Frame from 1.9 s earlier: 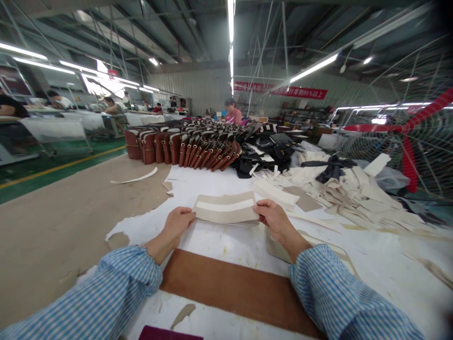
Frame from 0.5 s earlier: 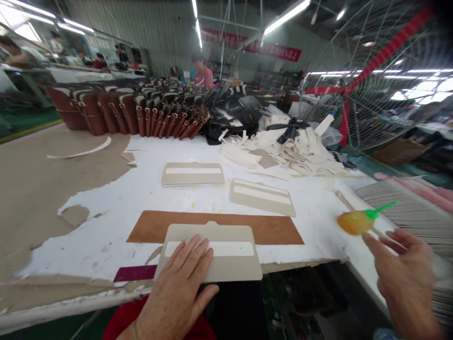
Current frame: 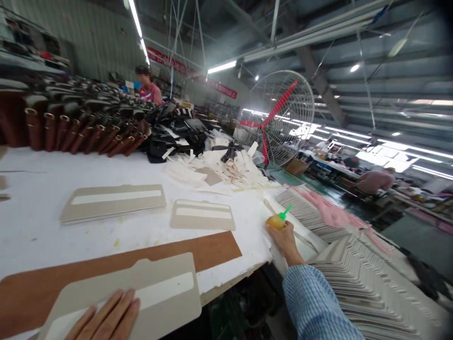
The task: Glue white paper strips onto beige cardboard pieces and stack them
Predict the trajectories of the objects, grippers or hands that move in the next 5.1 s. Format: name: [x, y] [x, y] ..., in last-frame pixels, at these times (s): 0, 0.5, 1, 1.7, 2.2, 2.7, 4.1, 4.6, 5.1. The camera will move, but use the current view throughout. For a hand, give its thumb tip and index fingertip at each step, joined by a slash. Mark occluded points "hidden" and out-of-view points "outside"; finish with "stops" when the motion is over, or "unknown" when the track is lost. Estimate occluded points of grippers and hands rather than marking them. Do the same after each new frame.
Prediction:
beige cardboard piece: [132, 311] [130, 311] [141, 312] [142, 316] [143, 315] [143, 315] [144, 311] stops
glue bottle with green nozzle: [277, 221] [229, 238] [70, 319] [69, 285] [63, 282] [66, 274] [80, 267] stops
right hand: [274, 219]/[278, 217] [247, 234]/[247, 223] [193, 248]/[191, 248] [116, 276]/[134, 248] [105, 272]/[120, 253] [90, 272]/[95, 260] [82, 269]/[89, 261] [89, 266]/[92, 261] [77, 267]/[83, 262]

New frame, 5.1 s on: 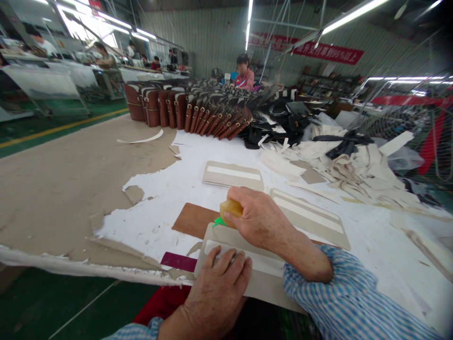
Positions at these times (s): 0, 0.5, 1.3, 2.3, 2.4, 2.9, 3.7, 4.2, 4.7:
glue bottle with green nozzle: [231, 211] [232, 212] [260, 218] [302, 228] [307, 230] [340, 242] [328, 238] [315, 232] [295, 225]
right hand: [226, 211]/[229, 209] [229, 211]/[232, 211] [255, 217]/[264, 220] [291, 227]/[305, 230] [297, 229]/[311, 233] [327, 237]/[339, 243] [315, 233]/[327, 239] [305, 229]/[316, 233] [286, 224]/[298, 227]

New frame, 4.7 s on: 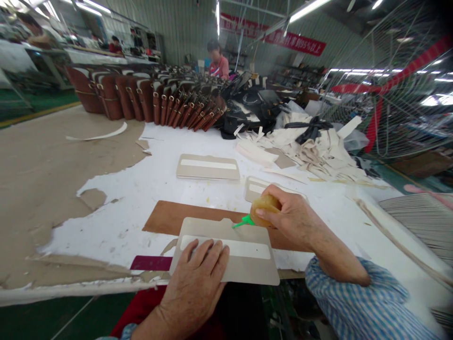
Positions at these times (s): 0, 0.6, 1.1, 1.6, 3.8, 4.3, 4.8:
glue bottle with green nozzle: [265, 210] [238, 207] [255, 208] [232, 206] hidden [386, 242] [386, 242]
white paper strip: hidden hidden hidden hidden [288, 173] [218, 265] [228, 252]
left hand: [228, 279]/[228, 250] [231, 278]/[229, 251] [230, 276]/[229, 250] [231, 278]/[229, 251] [217, 281]/[222, 260] unknown
right hand: [258, 210]/[267, 211] [235, 208]/[244, 207] [252, 208]/[260, 208] [228, 207]/[237, 205] [292, 173]/[294, 171] [251, 271]/[249, 281] [262, 254]/[271, 267]

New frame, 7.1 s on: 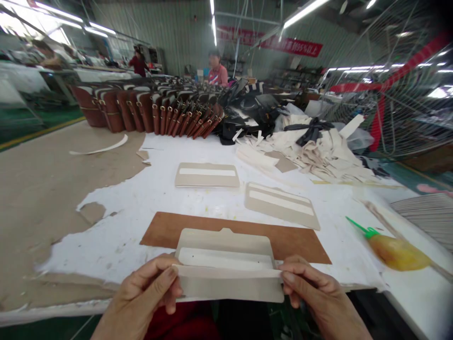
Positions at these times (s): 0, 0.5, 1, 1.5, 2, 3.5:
white paper strip: [228, 275] [227, 246] [226, 240] [226, 239] [229, 242] [228, 236]
left hand: [180, 263]/[177, 283] [182, 241]/[182, 244] [183, 238]/[182, 228] [184, 239]/[184, 230] [185, 237]/[191, 240] [192, 244]/[196, 231]
right hand: [281, 271]/[277, 275] [268, 243]/[272, 252] [263, 240]/[267, 248] unknown

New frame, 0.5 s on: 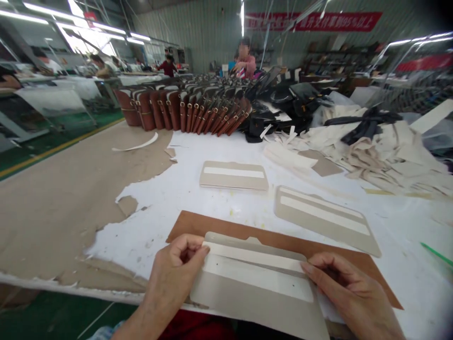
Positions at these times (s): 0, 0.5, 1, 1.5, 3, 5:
beige cardboard piece: [255, 281] [255, 281] [255, 281] [255, 281] [257, 276] [280, 272]
white paper strip: [255, 257] [253, 249] [253, 248] [255, 251] [258, 247] [287, 239]
left hand: [207, 245]/[206, 247] [207, 240]/[206, 229] [208, 241]/[208, 231] [209, 239]/[215, 243] [218, 251]/[222, 237] [238, 268]/[228, 225]
right hand: [306, 262]/[310, 272] [299, 257]/[302, 266] unknown

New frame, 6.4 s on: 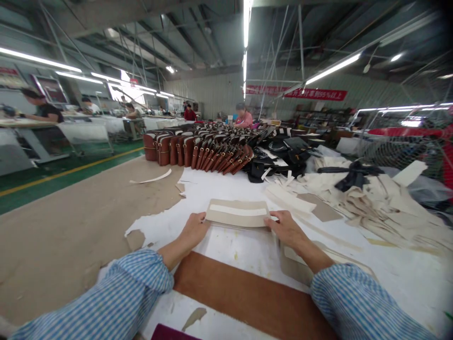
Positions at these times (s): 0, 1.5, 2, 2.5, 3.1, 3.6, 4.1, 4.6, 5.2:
beige cardboard piece: [238, 212] outside outside outside outside outside outside outside outside
glue bottle with green nozzle: outside outside outside outside [302, 301] [254, 281] [244, 278] [239, 268] [242, 264]
left hand: [214, 218]/[210, 215] outside unknown
right hand: [265, 218]/[266, 215] outside outside outside [282, 311]/[298, 277] [244, 290]/[250, 258] [237, 286]/[235, 262] [235, 279]/[231, 258] [237, 277]/[233, 253]

